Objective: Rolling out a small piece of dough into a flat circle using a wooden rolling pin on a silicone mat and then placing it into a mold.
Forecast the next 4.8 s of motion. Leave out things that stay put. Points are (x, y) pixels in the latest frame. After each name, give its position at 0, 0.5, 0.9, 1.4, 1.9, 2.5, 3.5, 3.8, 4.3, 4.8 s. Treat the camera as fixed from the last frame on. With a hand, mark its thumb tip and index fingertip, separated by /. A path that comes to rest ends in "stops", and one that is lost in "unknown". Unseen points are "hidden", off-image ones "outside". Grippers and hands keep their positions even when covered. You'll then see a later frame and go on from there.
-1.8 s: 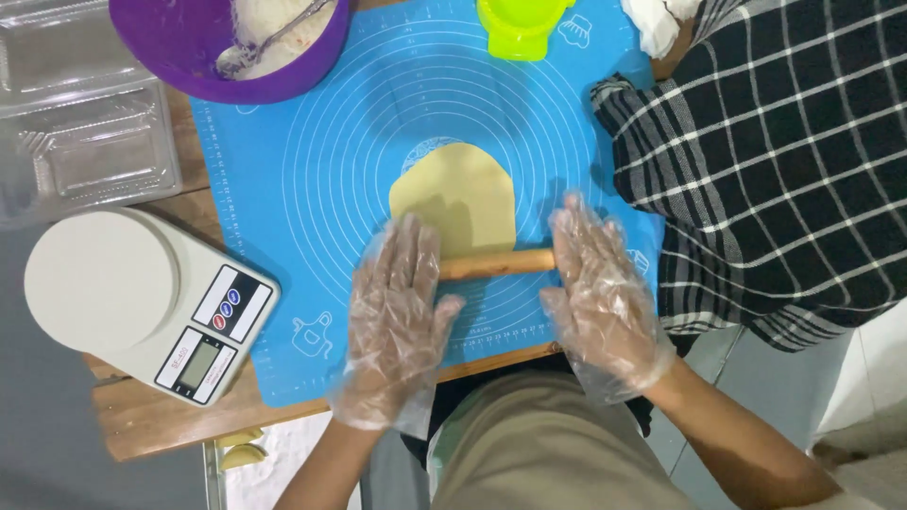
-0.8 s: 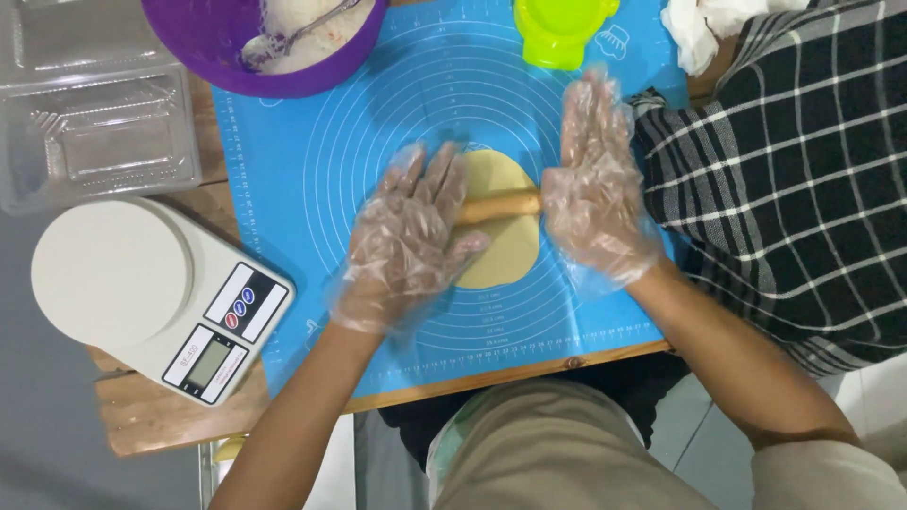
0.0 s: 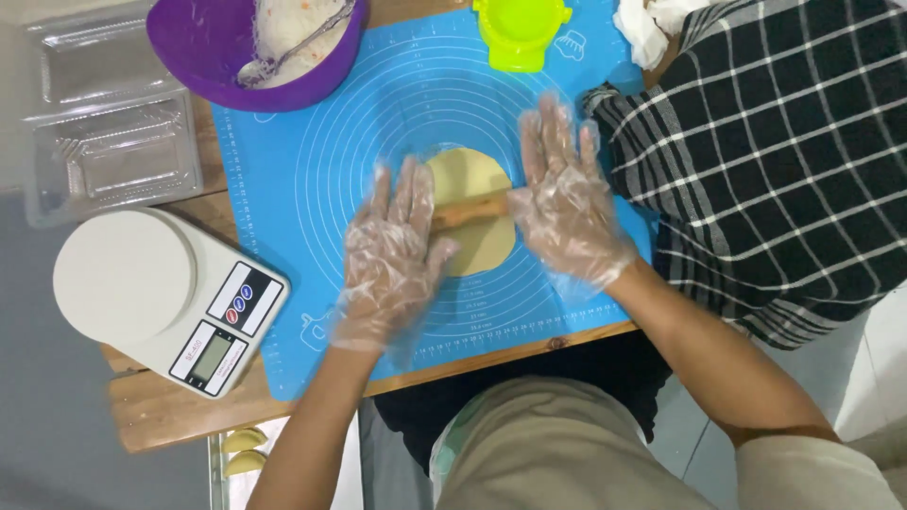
wooden rolling pin: (475, 211) (487, 290) (484, 280) (622, 185) (599, 127) stops
flat round piece of dough: (459, 213) (459, 213) (459, 213) (456, 213) (457, 214) (463, 216) (466, 249) (482, 303) (469, 287) (469, 232)
lime green dumpling mold: (520, 18) (520, 18) (520, 18) (520, 18) (520, 18) (520, 18) (468, 105) (444, 173) (441, 191) (441, 191)
left hand: (457, 244)/(427, 172) (477, 364)/(452, 302) (431, 310)/(417, 266) (429, 198)/(415, 195) (465, 164)/(445, 176) (477, 147)/(451, 158) (483, 257)/(469, 259) (491, 317)/(475, 294) (474, 310)/(464, 297) (442, 235)/(434, 227)
right hand: (510, 184)/(525, 114) (544, 308)/(541, 261) (559, 311)/(555, 284) (622, 255)/(630, 215) (503, 141)/(507, 110) (562, 71)/(564, 39) (480, 114)/(503, 64) (460, 183)/(474, 121) (482, 335)/(507, 231) (483, 223)/(478, 208)

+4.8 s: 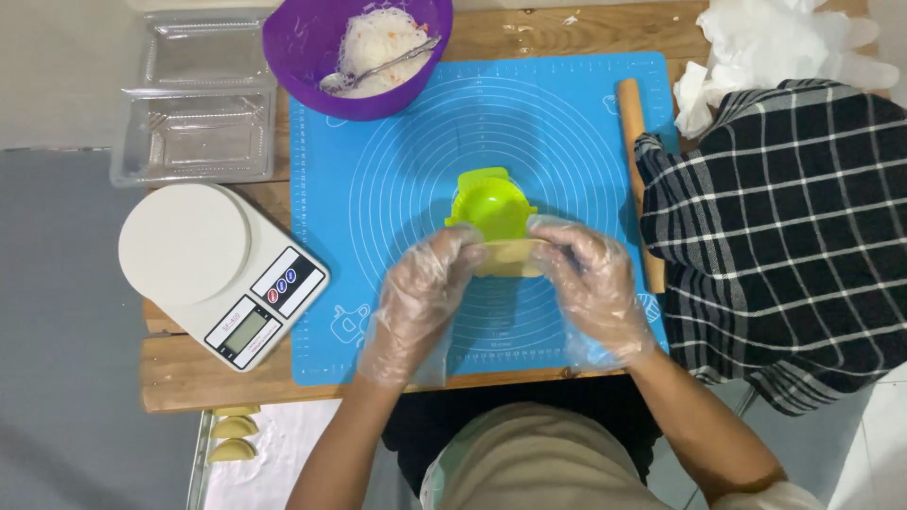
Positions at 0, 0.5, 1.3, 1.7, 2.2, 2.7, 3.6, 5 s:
flat round piece of dough: (506, 258) (494, 209) (497, 209) (495, 211) (493, 211) (497, 224) (490, 236) (504, 220)
left hand: (486, 256)/(480, 248) (475, 178)/(472, 162) (479, 176)/(472, 157) (472, 171)/(457, 156) (492, 220)/(487, 175) (476, 192)/(471, 165) (473, 201)/(468, 205) (473, 232)/(457, 205)
right hand: (531, 250)/(529, 236) (519, 170)/(511, 159) (524, 170)/(519, 165) (515, 168)/(517, 166) (547, 174)/(540, 164) (517, 207)/(520, 197) (535, 215)/(532, 205) (533, 189)/(534, 170)

